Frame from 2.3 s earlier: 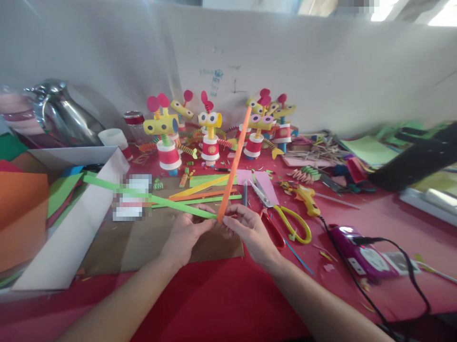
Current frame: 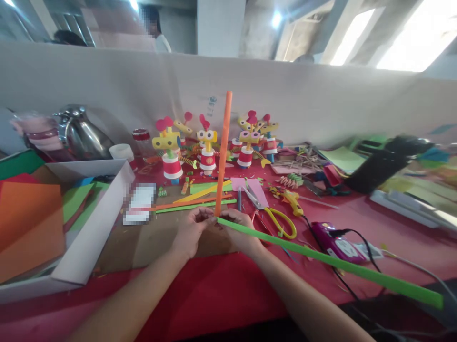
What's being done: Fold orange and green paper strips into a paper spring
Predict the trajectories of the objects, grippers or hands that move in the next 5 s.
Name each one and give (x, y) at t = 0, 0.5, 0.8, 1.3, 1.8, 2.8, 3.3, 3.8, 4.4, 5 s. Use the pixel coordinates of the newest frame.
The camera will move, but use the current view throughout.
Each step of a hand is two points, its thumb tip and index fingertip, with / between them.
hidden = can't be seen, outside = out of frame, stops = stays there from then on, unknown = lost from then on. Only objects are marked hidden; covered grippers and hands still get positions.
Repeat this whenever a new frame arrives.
interfolded orange and green paper strips: (217, 218) (204, 206) (208, 212) (211, 211) (212, 210) (214, 209) (209, 207) (211, 207) (214, 208) (214, 208)
left hand: (218, 218)/(212, 213) (204, 205)/(205, 204) (207, 206)/(205, 206) (210, 207)/(207, 206) (212, 210)/(207, 206) (214, 211)/(215, 213) (209, 207)/(208, 208) (210, 207)/(212, 212) (211, 211)/(215, 212) (212, 210)/(214, 207)
right hand: (215, 220)/(214, 221) (205, 208)/(206, 200) (211, 210)/(213, 208) (214, 209)/(217, 210) (214, 207)/(215, 208) (214, 210)/(215, 217) (225, 198)/(223, 199) (216, 205)/(212, 211) (213, 210)/(212, 213) (213, 208)/(214, 211)

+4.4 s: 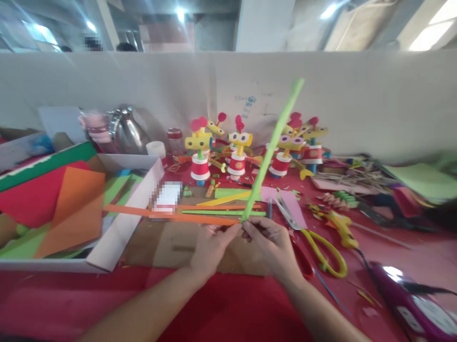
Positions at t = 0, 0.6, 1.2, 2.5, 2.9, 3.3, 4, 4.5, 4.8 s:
left hand: (241, 224)/(244, 225) (242, 223)/(243, 219) (240, 225)/(236, 219) (238, 219)/(234, 218) (240, 223)/(234, 219) (242, 224)/(241, 220) (240, 222)/(237, 217) (237, 219)/(233, 214) (240, 221)/(238, 219)
right hand: (243, 222)/(240, 226) (243, 220)/(243, 223) (243, 221)/(243, 223) (241, 222)/(239, 221) (244, 221)/(241, 226) (246, 222)/(241, 225) (257, 211)/(250, 209) (257, 211)/(251, 225) (242, 222)/(238, 225)

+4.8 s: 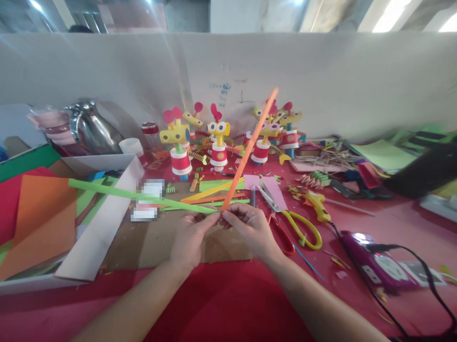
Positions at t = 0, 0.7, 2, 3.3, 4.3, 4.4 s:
interfolded orange and green paper strips: (222, 212) (222, 213) (217, 215) (223, 216) (224, 228) (223, 224)
left hand: (221, 212)/(219, 210) (222, 212)/(219, 208) (218, 212)/(212, 209) (222, 214)/(220, 211) (225, 227)/(219, 220) (224, 224)/(217, 217)
right hand: (222, 212)/(220, 216) (223, 212)/(221, 215) (215, 220)/(215, 215) (226, 210)/(225, 220) (250, 188)/(249, 199) (266, 179)/(258, 186)

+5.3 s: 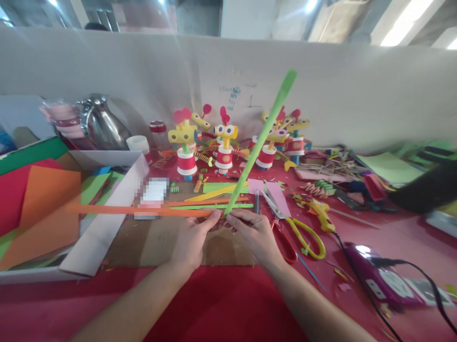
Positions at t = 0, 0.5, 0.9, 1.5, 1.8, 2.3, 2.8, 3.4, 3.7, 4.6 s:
left hand: (223, 210)/(223, 210) (229, 216)/(228, 212) (228, 217)/(228, 214) (228, 217)/(228, 209) (228, 219)/(226, 213) (227, 216)/(228, 215) (228, 218)/(229, 213) (227, 219)/(225, 222) (227, 217)/(223, 218) (224, 214)/(221, 216)
right hand: (227, 216)/(223, 214) (226, 217)/(225, 220) (228, 217)/(230, 218) (230, 214)/(230, 215) (232, 212)/(233, 214) (231, 214)/(232, 216) (229, 215)/(229, 217) (227, 217)/(226, 218) (225, 218)/(221, 215) (228, 213)/(226, 221)

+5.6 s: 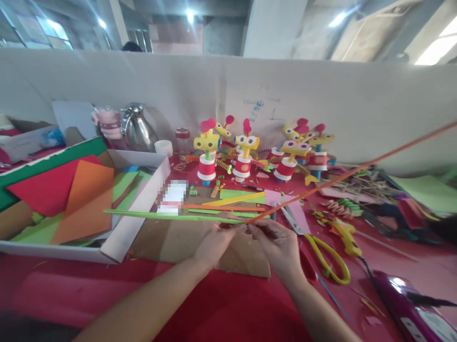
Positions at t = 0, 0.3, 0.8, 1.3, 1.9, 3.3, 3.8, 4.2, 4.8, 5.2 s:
interfolded orange and green paper strips: (246, 222) (241, 216) (239, 214) (226, 207) (235, 213) (234, 212) (229, 210) (237, 214) (242, 215) (241, 215)
left hand: (250, 224)/(249, 223) (242, 218)/(243, 216) (236, 213)/(237, 218) (224, 202)/(225, 207) (231, 209)/(230, 215) (231, 210)/(230, 215) (228, 207)/(229, 213) (235, 211)/(234, 216) (240, 217)/(243, 212) (238, 216)/(241, 216)
right hand: (249, 226)/(248, 225) (243, 218)/(242, 218) (240, 218)/(239, 219) (259, 213)/(257, 226) (251, 214)/(250, 218) (256, 212)/(252, 214) (259, 210)/(256, 221) (259, 212)/(253, 215) (245, 215)/(242, 214) (243, 216)/(242, 216)

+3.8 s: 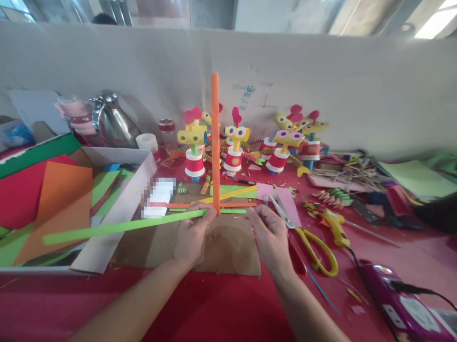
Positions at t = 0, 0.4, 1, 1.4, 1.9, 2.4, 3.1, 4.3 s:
interfolded orange and green paper strips: (216, 213) (223, 217) (229, 218) (228, 217) (231, 218) (228, 222) (224, 217) (219, 219)
left hand: (214, 209)/(215, 216) (221, 214)/(221, 219) (227, 221)/(230, 214) (225, 219)/(228, 218) (225, 221)/(228, 218) (225, 223)/(223, 220) (223, 217)/(223, 216) (221, 220)/(216, 220)
right hand: (247, 211)/(244, 222) (247, 214)/(240, 217) (231, 217)/(229, 216) (230, 219)/(229, 218) (229, 219)/(230, 219) (228, 221)/(227, 219) (226, 224)/(223, 217) (220, 228)/(222, 223)

